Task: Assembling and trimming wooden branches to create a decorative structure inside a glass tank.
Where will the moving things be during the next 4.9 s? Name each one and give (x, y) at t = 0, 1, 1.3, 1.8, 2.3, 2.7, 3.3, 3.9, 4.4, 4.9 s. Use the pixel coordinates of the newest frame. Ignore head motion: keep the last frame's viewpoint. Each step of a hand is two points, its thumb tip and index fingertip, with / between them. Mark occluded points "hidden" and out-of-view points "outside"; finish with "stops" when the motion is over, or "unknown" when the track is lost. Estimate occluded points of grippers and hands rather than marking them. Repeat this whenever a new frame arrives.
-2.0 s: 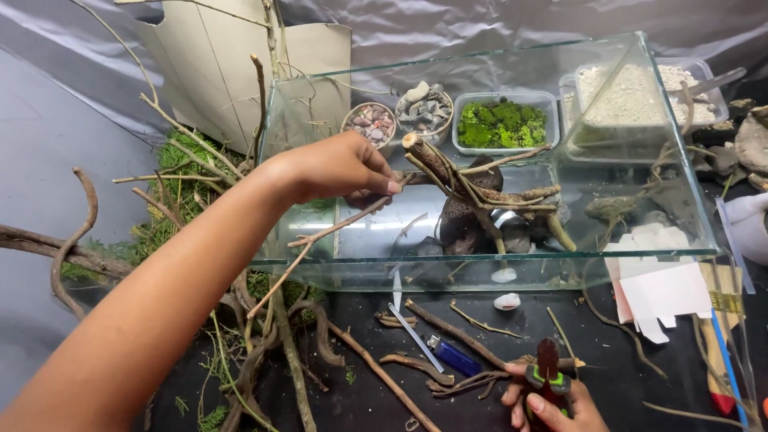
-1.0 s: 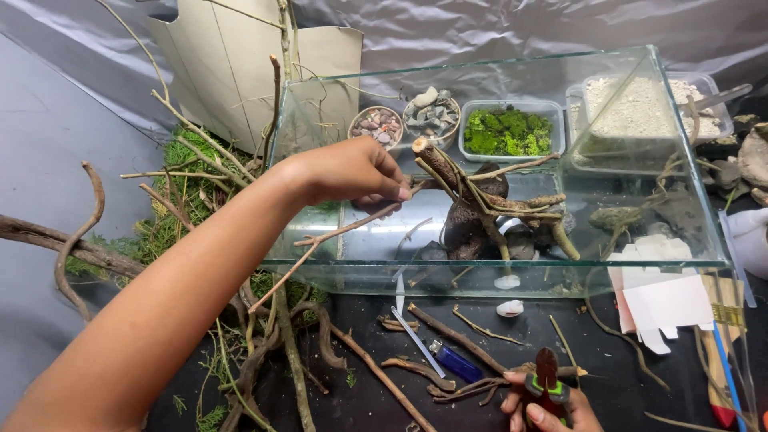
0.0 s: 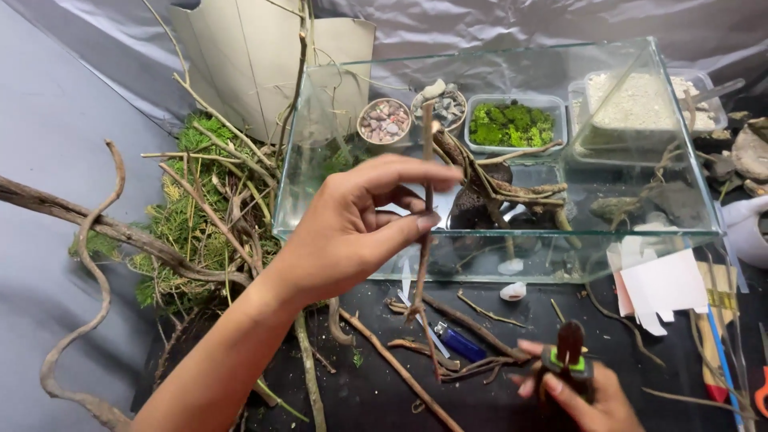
green and black cutting pliers: (568, 362) (521, 307) (521, 317) (514, 334) (512, 352) (509, 355) (511, 358) (597, 310) (599, 311) (578, 300)
thin brown twig: (428, 174) (488, 229) (494, 236) (500, 254) (497, 279) (496, 285) (476, 282) (513, 325) (512, 332) (504, 319)
left hand: (433, 222)/(457, 176) (483, 306)/(515, 252) (483, 313)/(517, 262) (481, 330)/(520, 281) (476, 346)/(517, 303) (476, 350)/(513, 312) (460, 356)/(499, 315) (451, 370)/(513, 367) (446, 329)/(462, 330) (510, 335)/(498, 335)
right hand: (546, 380)/(530, 385) (521, 336)/(494, 276) (526, 344)/(495, 287) (525, 363)/(500, 307) (499, 377)/(495, 337) (500, 370)/(502, 354) (499, 371)/(507, 364) (529, 316)/(548, 305) (538, 307)/(544, 295) (518, 305)/(526, 294)

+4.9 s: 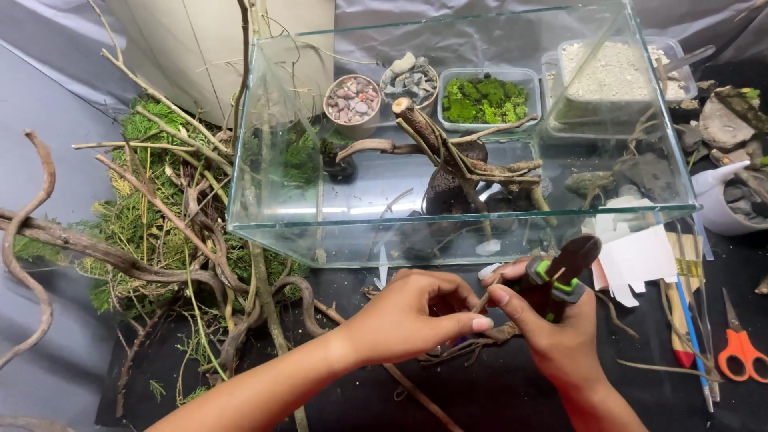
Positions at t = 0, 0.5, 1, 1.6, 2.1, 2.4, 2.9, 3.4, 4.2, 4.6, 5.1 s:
green and black cutting pliers: (556, 280) (531, 287) (500, 318) (484, 311) (472, 311) (471, 313) (479, 312) (477, 311) (485, 321) (488, 322) (487, 328)
thin brown twig: (482, 304) (465, 304) (436, 299) (437, 301) (441, 298) (446, 300) (456, 297) (450, 294) (455, 298) (458, 302) (453, 308)
left hand: (488, 321)/(476, 322) (470, 322)/(468, 317) (442, 310)/(447, 299) (443, 302)/(447, 283) (445, 303)/(444, 280) (452, 309)/(442, 289) (457, 311)/(452, 294) (450, 308)/(449, 289) (450, 312)/(453, 291) (451, 314)/(455, 293) (448, 318)/(451, 299)
right hand: (496, 289)/(504, 277) (502, 301)/(490, 281) (488, 336)/(482, 350) (467, 329)/(450, 306) (456, 331)/(441, 293) (455, 333)/(441, 326) (454, 331)/(438, 307) (456, 328)/(439, 300) (461, 334)/(454, 299) (464, 329)/(457, 304) (464, 329)/(458, 312)

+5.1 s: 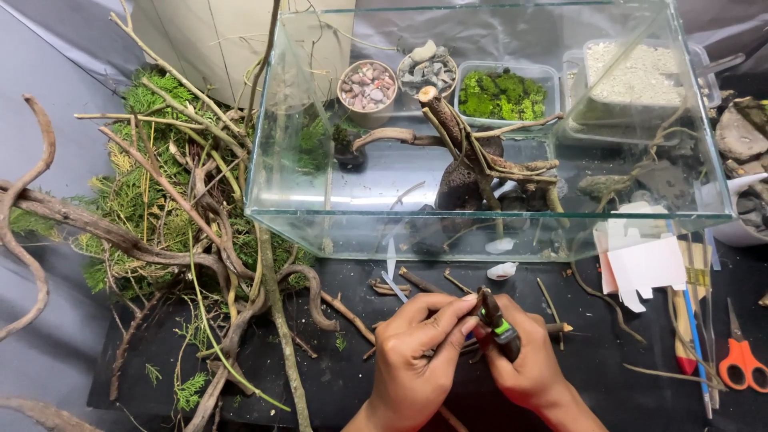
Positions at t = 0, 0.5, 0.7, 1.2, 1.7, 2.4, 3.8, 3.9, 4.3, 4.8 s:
green and black cutting pliers: (499, 328) (497, 328) (489, 322) (481, 322) (497, 332) (481, 331) (490, 332) (492, 327) (483, 325) (482, 327)
thin brown twig: (475, 307) (480, 310) (467, 300) (459, 294) (476, 313) (462, 310) (465, 308) (466, 307) (458, 297) (462, 300)
left hand: (469, 317)/(473, 298) (476, 324)/(476, 301) (467, 310)/(466, 289) (457, 305)/(456, 284) (476, 322)/(474, 300) (458, 316)/(458, 303) (464, 319)/(462, 300) (465, 319)/(463, 296) (457, 310)/(453, 286) (459, 311)/(455, 285)
right hand: (476, 327)/(470, 310) (470, 330)/(461, 305) (479, 329)/(463, 298) (481, 337)/(462, 296) (468, 330)/(467, 320) (462, 338)/(451, 308) (471, 331)/(471, 322) (473, 327)/(475, 320) (457, 332)/(447, 304) (469, 337)/(458, 291)

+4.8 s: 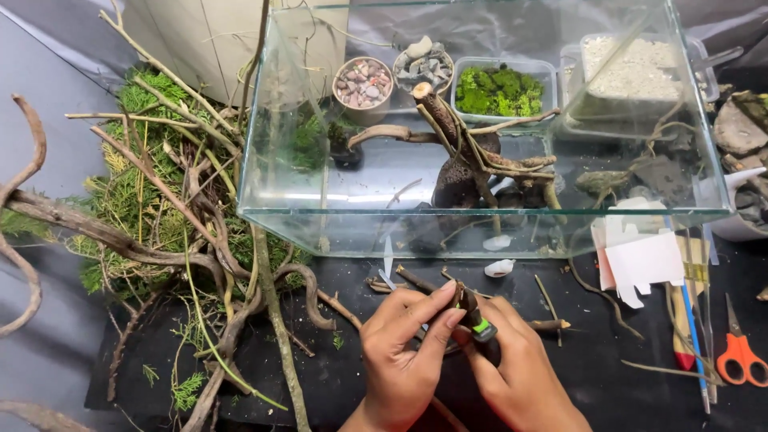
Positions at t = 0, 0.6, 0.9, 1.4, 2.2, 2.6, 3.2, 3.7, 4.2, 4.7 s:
green and black cutting pliers: (479, 325) (477, 328) (480, 334) (481, 334) (498, 359) stops
thin brown twig: (457, 299) (454, 301) (459, 309) (461, 306) (393, 197) (346, 122) (368, 167) (382, 156) hidden hidden
left hand: (455, 311)/(450, 285) (451, 313)/(449, 288) (454, 318)/(455, 293) (456, 319)/(458, 293) (380, 323)/(372, 301) (373, 60)/(341, 24) (399, 150)/(401, 141) (417, 141)/(414, 138) (411, 144)/(413, 141) (402, 140)/(411, 144)
right hand: (466, 336)/(454, 289) (475, 344)/(455, 307) (470, 344)/(457, 317) (458, 334)/(452, 312) (501, 381)/(503, 337) (501, 379)/(505, 327) (500, 380)/(507, 334) stops

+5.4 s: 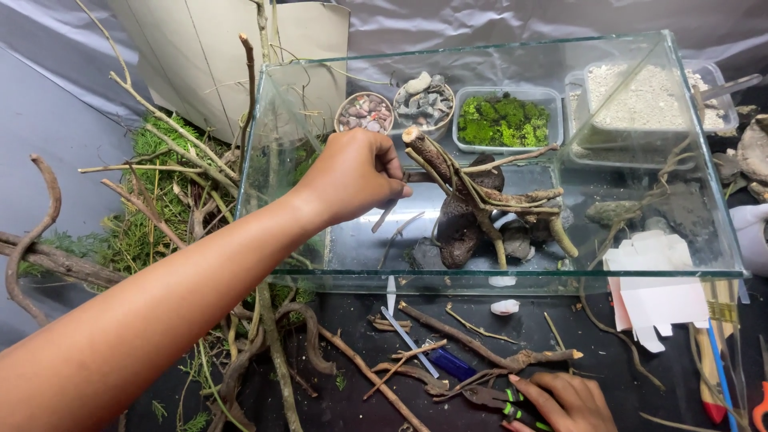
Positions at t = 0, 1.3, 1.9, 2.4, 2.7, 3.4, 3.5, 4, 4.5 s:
left hand: (407, 191)/(393, 189) (408, 180)/(407, 186) (378, 178)/(368, 201) (375, 173)/(406, 184) (376, 174)/(406, 188) (350, 176)/(408, 180) (353, 174)/(406, 180) (360, 169)/(407, 177) (363, 166)/(409, 179)
right hand: (511, 423)/(513, 375) (509, 422)/(513, 375) (508, 422)/(513, 375) (509, 421)/(513, 375) (509, 420)/(513, 375) (509, 422)/(513, 375) (509, 422)/(513, 375) (511, 421)/(513, 374) (616, 417)/(595, 374)

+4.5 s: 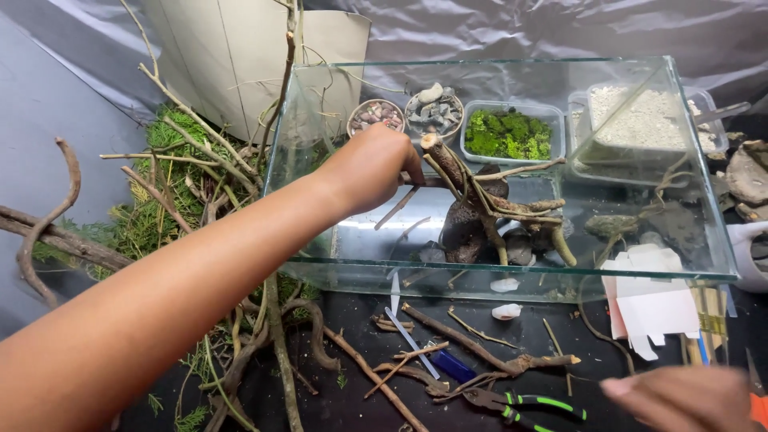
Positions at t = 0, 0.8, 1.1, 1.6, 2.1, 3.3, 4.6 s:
thin brown twig: (397, 206) (388, 212) (395, 213) (421, 223) (439, 208) (423, 215) (414, 210)
left hand: (380, 167)/(423, 182) (402, 185)/(419, 185) (399, 183)/(417, 182) (401, 186)/(424, 180) (402, 185)/(421, 169) (416, 179)/(409, 183) (428, 180)/(401, 178)
right hand: (615, 419)/(595, 376) (426, 196)/(420, 207) (419, 202)/(412, 208) (435, 208)/(428, 217) (450, 213)/(435, 218) (429, 211)/(419, 212) (435, 133)/(435, 129)

